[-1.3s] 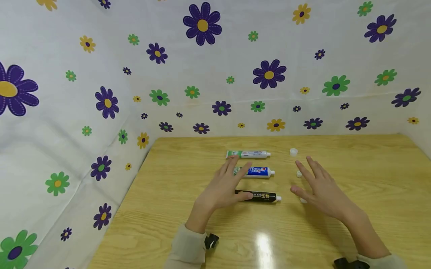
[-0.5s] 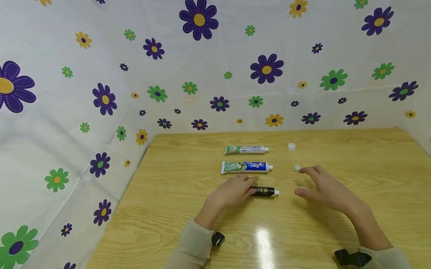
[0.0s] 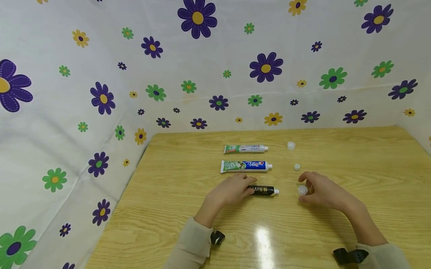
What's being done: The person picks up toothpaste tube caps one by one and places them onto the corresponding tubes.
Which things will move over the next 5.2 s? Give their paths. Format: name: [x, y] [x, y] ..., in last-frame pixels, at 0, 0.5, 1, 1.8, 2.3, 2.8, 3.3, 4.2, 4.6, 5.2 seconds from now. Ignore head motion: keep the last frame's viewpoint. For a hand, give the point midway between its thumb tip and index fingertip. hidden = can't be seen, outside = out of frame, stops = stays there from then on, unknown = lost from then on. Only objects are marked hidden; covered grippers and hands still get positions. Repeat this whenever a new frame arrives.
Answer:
black toothpaste tube: [254, 190] [254, 190] [254, 193] [253, 188] [252, 182] [251, 181] [249, 182] [248, 187] stops
large white toothpaste cap: [302, 191] [302, 190] [302, 190] [303, 190] [303, 187] [300, 186] [297, 182] [294, 180] [294, 178] [289, 179]
left hand: [247, 182] [248, 185] [247, 188] [245, 187] [252, 176] [252, 173] [250, 171] [252, 176] stops
right hand: [286, 188] [286, 189] [286, 190] [287, 189] [287, 185] [285, 184] [282, 180] [280, 178] [279, 175] [274, 176]

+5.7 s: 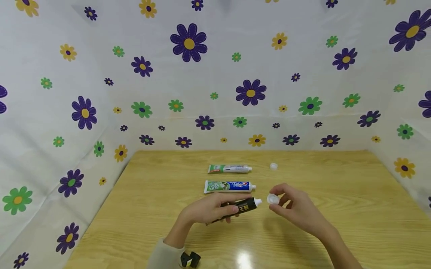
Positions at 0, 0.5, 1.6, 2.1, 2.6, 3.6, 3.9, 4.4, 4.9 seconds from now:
large white toothpaste cap: [273, 200] [272, 202] [267, 204] [266, 204] [264, 208] [260, 210] stops
right hand: [259, 196] [257, 198] [253, 200] [253, 201] [251, 203] stops

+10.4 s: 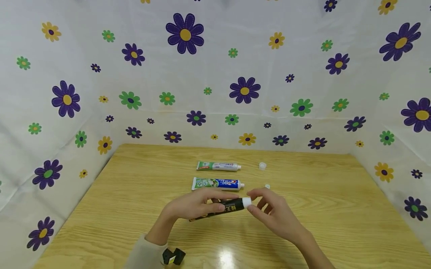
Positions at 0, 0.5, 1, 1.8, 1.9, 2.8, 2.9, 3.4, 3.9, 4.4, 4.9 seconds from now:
black toothpaste tube: [218, 208] [217, 208] [219, 207] [223, 202] [223, 202] [223, 205] stops

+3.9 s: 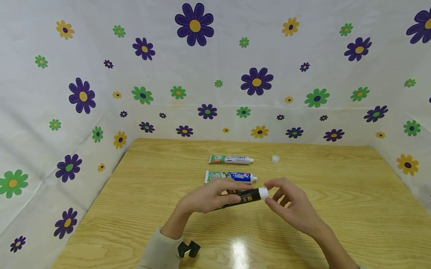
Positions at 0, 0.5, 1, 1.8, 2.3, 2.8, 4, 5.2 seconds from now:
black toothpaste tube: [235, 199] [235, 199] [236, 201] [236, 201] [235, 206] [234, 206] [238, 198] [249, 190]
large white toothpaste cap: [263, 193] [263, 193] [264, 196] [264, 196] [265, 198] [265, 198] [266, 193] [280, 186]
left hand: [238, 188] [239, 189] [240, 191] [239, 191] [239, 197] [239, 198] [238, 190] [228, 189]
right hand: [255, 190] [254, 191] [255, 193] [253, 191] [253, 196] [252, 196] [256, 185] [269, 178]

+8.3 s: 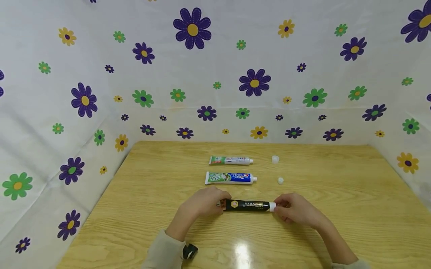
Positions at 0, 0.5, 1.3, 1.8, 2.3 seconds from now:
left hand: [220, 200] [218, 183] [228, 171] [231, 176] [233, 178]
right hand: [262, 203] [267, 190] [272, 176] stops

